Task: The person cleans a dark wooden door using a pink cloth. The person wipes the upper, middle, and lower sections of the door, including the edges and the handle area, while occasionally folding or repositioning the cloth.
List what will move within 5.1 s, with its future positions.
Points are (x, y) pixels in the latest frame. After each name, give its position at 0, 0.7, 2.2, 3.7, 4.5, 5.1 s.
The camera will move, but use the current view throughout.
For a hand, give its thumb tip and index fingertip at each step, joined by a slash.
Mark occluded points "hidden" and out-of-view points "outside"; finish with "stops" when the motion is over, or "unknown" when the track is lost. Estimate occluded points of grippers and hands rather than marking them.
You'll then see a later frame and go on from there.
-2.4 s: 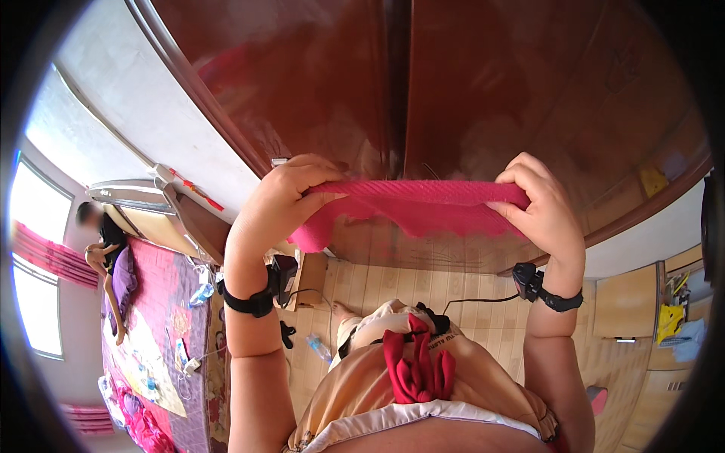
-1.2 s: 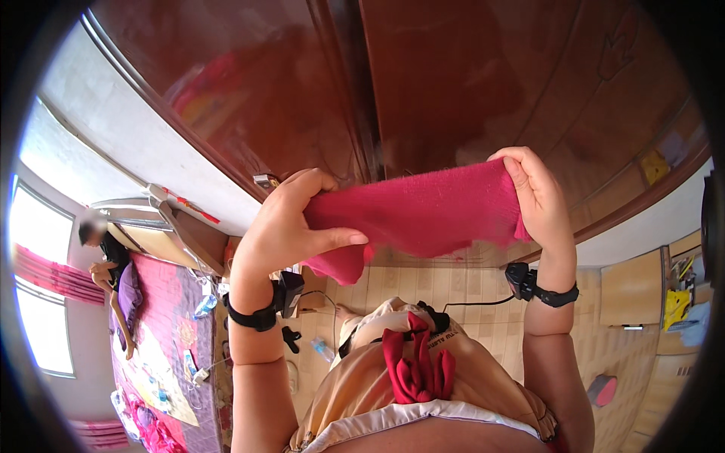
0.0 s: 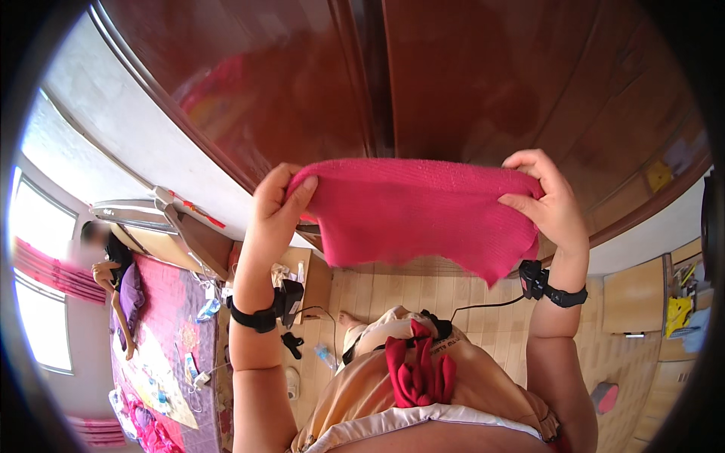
pink cloth: (415, 212) (429, 110) (324, 103) (297, 143) (315, 180) (331, 165)
left hand: (315, 182)/(317, 184) (347, 105)/(346, 86) (318, 115)/(276, 89) (296, 154)/(287, 136) (278, 176)/(261, 149) (296, 166)/(286, 133)
right hand: (500, 197)/(510, 165) (528, 105)/(524, 95) (332, 125)/(332, 72) (309, 159)/(310, 111) (324, 188)/(323, 169) (351, 177)/(340, 159)

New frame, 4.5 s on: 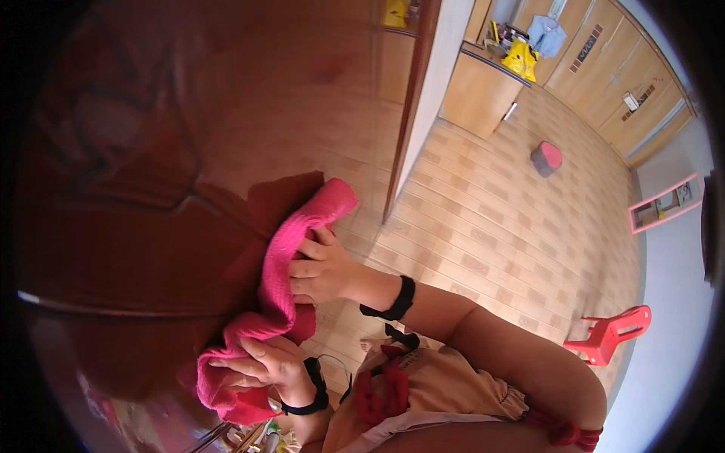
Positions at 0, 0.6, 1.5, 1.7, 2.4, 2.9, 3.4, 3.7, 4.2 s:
pink cloth: (278, 297) (277, 273) (222, 270) (198, 341) (187, 435) (183, 435) (169, 421) (205, 355) (264, 261)
left hand: (257, 331)/(229, 330) (257, 307)/(228, 296) (233, 326)/(202, 291) (216, 376)/(181, 371) (201, 450)/(177, 450) outside (188, 444)/outside (223, 387)/(189, 393) (261, 311)/(238, 294)
right hand: (281, 296)/(268, 285) (293, 262)/(273, 262) (250, 249)/(232, 198) (219, 313)/(190, 291) (194, 415)/(176, 418) (199, 410)/(173, 411) (177, 378)/(133, 363) (228, 315)/(196, 281) (285, 226)/(282, 185)

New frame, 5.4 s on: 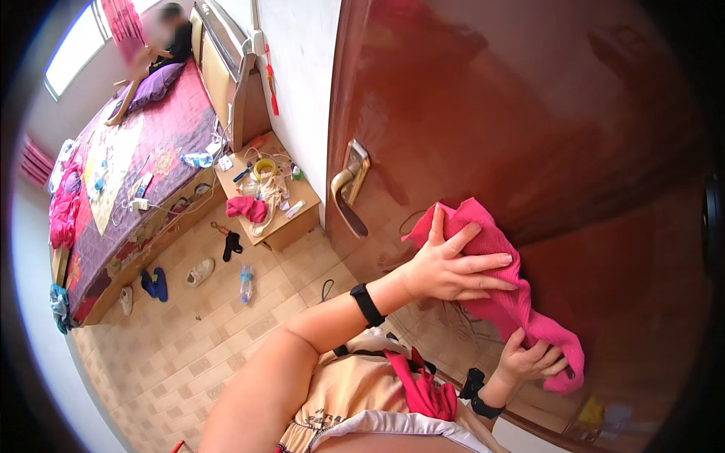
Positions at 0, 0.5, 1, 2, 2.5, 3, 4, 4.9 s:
pink cloth: (506, 294) (500, 288) (511, 312) (544, 389) (528, 355) (477, 286) (536, 381) (553, 397)
left hand: (484, 291)/(508, 286) (479, 283)/(508, 272) (495, 289)/(511, 287) (532, 383)/(552, 385) (513, 341)/(531, 345) (445, 260)/(467, 248) (522, 370)/(541, 356) (549, 392)/(562, 392)
right hand: (522, 326)/(549, 332) (516, 322)/(561, 337) (520, 339)/(551, 347) (553, 405)/(567, 405) (535, 373)/(558, 378) (486, 309)/(517, 311) (533, 385)/(558, 391) (554, 405)/(568, 410)

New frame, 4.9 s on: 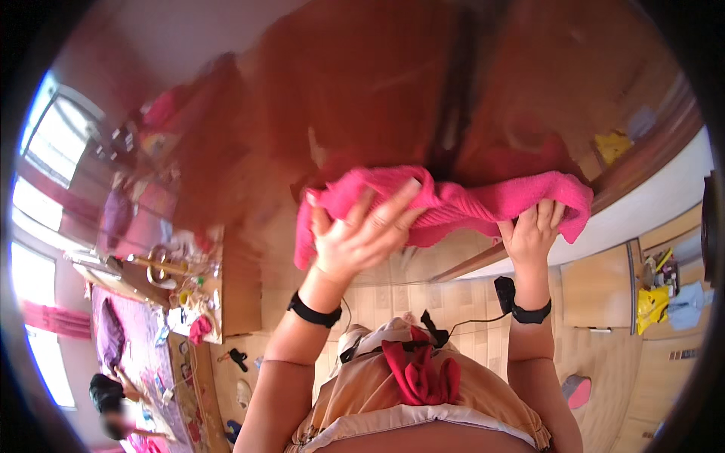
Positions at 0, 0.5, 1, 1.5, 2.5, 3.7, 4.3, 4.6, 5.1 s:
pink cloth: (444, 208) (236, 214) (274, 248) (358, 235) (478, 247) (564, 46) (560, 111) (477, 156) (348, 192)
left hand: (402, 218)/(417, 199) (189, 234)/(174, 207) (241, 259)/(197, 244) (340, 243)/(318, 222) (457, 254)/(479, 237) (471, 84)/(478, 7) (503, 58)/outside (414, 165)/(442, 113) (366, 218)/(310, 150)
right hand: (489, 205)/(512, 188) (268, 219)/(246, 196) (306, 246)/(297, 224) (377, 231)/(375, 208) (488, 254)/(491, 248) unknown

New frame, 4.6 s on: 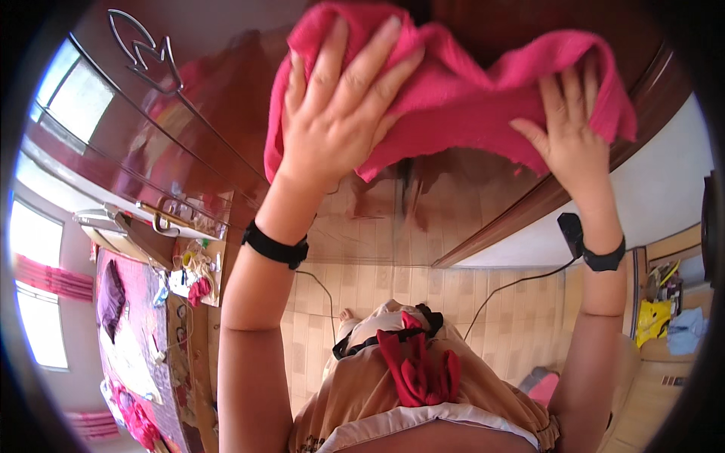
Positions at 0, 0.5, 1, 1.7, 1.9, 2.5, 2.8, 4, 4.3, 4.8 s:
pink cloth: (453, 100) (332, 125) (313, 143) (310, 150) (310, 152) (311, 153) (280, 166) (266, 176) (261, 186) (280, 212)
left hand: (393, 105)/(412, 54) (348, 154)/(296, 79) (314, 171)/(306, 134) (293, 170)/(303, 159) (296, 174)/(303, 163) (295, 175)/(302, 164) (252, 165)/(247, 140) (225, 181)/(238, 160) (223, 188)/(235, 173) (237, 208)/(244, 197)
right hand: (514, 115)/(532, 62) (339, 126)/(347, 68) (339, 153)/(343, 140) (334, 151)/(332, 115) (337, 156)/(336, 119) (341, 158)/(334, 118) (349, 169)/(346, 142) (315, 183)/(318, 161) (312, 189)/(311, 170) (351, 206)/(348, 182)

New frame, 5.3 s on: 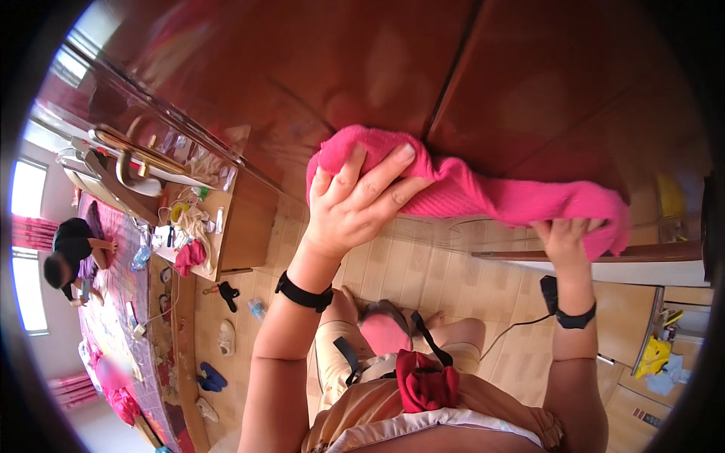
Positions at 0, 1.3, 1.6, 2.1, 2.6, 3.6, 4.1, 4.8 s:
pink cloth: (464, 193) (446, 195) (434, 206) (428, 209) (478, 193) (484, 220) (476, 254) (431, 262)
left hand: (397, 187)/(422, 171) (420, 196)/(438, 189) (406, 202)/(425, 198) (405, 205)/(423, 198) (438, 185)/(459, 171) (476, 226)/(497, 238) (465, 250)/(489, 260) (477, 316)/(475, 310)
right hand: (522, 214)/(548, 189) (473, 207)/(496, 198) (459, 218)/(472, 199) (450, 220)/(452, 202) (515, 208)/(529, 193) (484, 227)/(486, 217) (493, 248)/(494, 243) (459, 256)/(456, 255)

